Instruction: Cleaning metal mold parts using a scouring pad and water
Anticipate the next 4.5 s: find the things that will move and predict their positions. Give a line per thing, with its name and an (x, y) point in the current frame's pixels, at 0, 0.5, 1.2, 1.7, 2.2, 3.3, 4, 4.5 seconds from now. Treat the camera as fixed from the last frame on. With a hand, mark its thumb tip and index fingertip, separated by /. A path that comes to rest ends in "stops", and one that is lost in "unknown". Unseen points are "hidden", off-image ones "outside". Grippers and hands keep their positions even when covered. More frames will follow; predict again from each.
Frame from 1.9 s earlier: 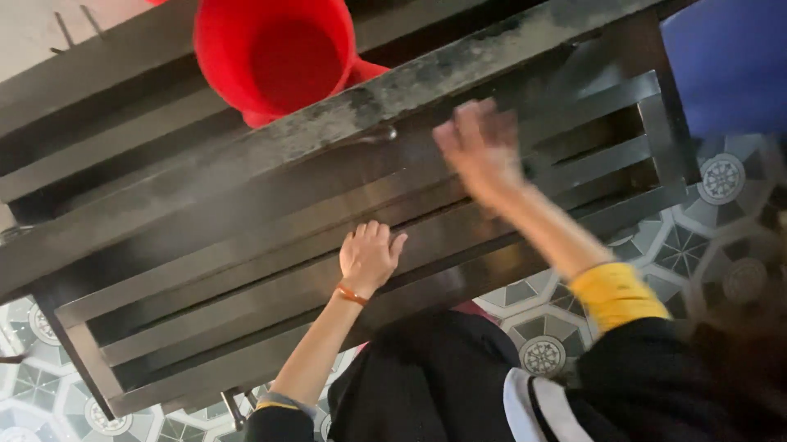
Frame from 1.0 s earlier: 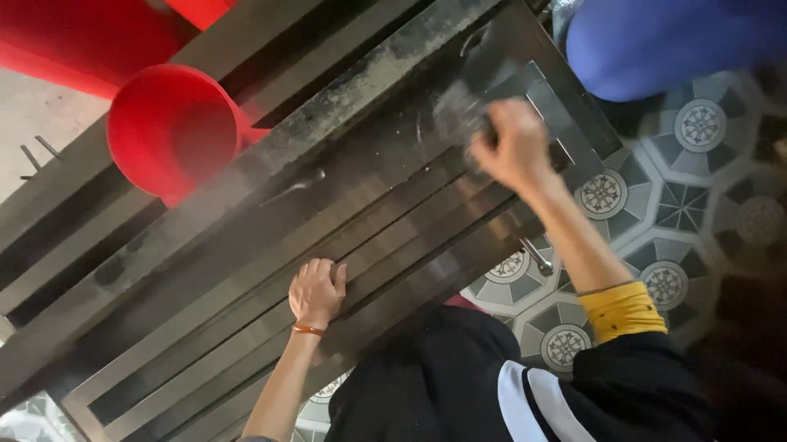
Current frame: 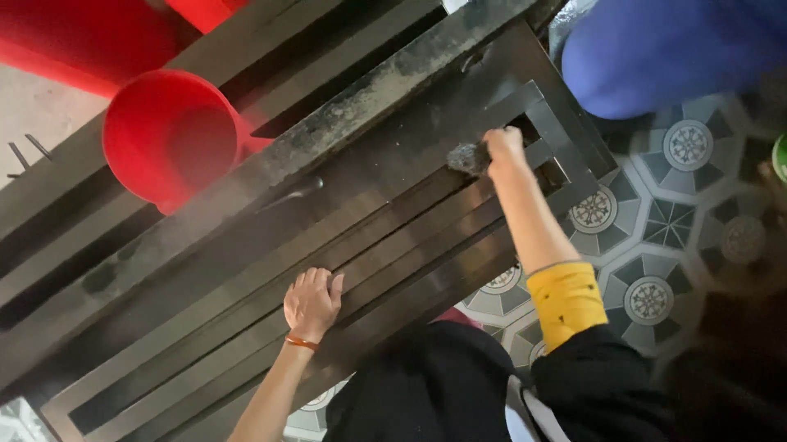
steel wool scouring pad: (467, 158) (539, 103) hidden hidden (273, 257) hidden hidden hidden
slatted metal mold frame: (332, 276) (345, 279) (326, 292) (318, 304) (315, 317) (234, 370) (224, 357) (289, 313)
left hand: (341, 276)/(329, 281) (416, 228)/(405, 228) (346, 273)/(336, 275) (242, 308)/(203, 302) (239, 311)/(202, 303) (123, 406)/(113, 400) (134, 400)/(128, 396) (133, 405)/(132, 404)
right hand: (482, 136)/(497, 133) (538, 109)/(558, 62) (393, 177)/(399, 177) (450, 137)/(443, 145) (423, 150)/(410, 147) (121, 337)/(138, 321) (129, 343)/(143, 333) (96, 367)/(116, 354)

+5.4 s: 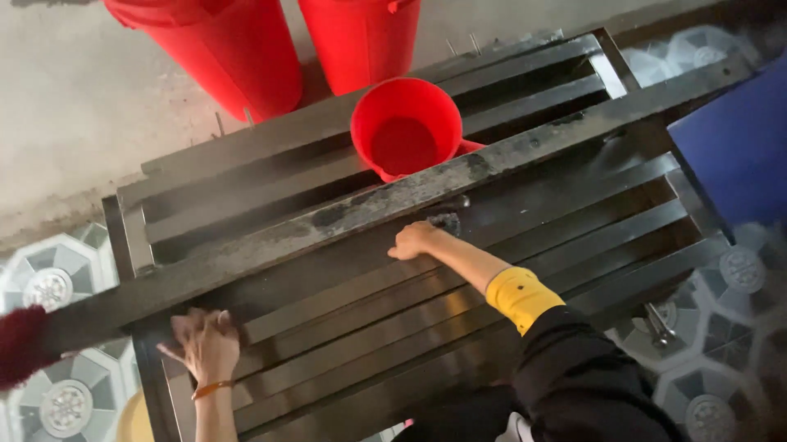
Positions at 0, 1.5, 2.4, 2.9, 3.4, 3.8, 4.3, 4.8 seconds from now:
steel wool scouring pad: hidden (656, 188) (582, 236) (547, 289) (548, 252) (550, 260) (596, 235) (673, 216)
slatted metal mold frame: (443, 313) (508, 265) (471, 299) (475, 311) (481, 304) (479, 295) (532, 276) (613, 241)
left hand: (224, 318)/(225, 322) (563, 209)/(539, 218) (447, 254)/(434, 254) (503, 361)/(492, 285) (610, 244)/(613, 227) (608, 255)/(617, 240) (653, 234)/(664, 215) (674, 194)/(670, 179)
right hand: (384, 255)/(399, 248) (615, 201)/(616, 181) (594, 269)/(588, 239) (659, 223)/(639, 193) (617, 247)/(602, 216) (646, 247)/(630, 224) (703, 225)/(685, 202) (668, 266)/(667, 215)

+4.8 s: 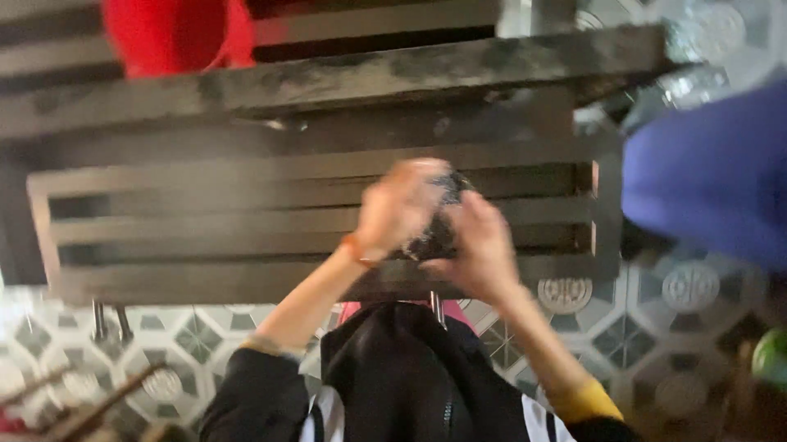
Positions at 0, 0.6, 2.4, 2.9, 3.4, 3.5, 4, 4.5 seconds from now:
steel wool scouring pad: (440, 215) (625, 168) hidden hidden hidden (401, 245) (345, 224) (503, 188)
slatted metal mold frame: (326, 221) (345, 215) (251, 245) (262, 238) (233, 252) (250, 261) (192, 284) (236, 220)
left hand: (440, 191)/(442, 171) (378, 234)/(373, 204) (282, 264)/(293, 243) (277, 266)/(288, 249) (256, 286)/(264, 269) (242, 303)/(246, 283) (206, 294)/(194, 265) (184, 235)/(226, 200)
right hand: (426, 262)/(446, 210) (625, 177)/(638, 160) unknown

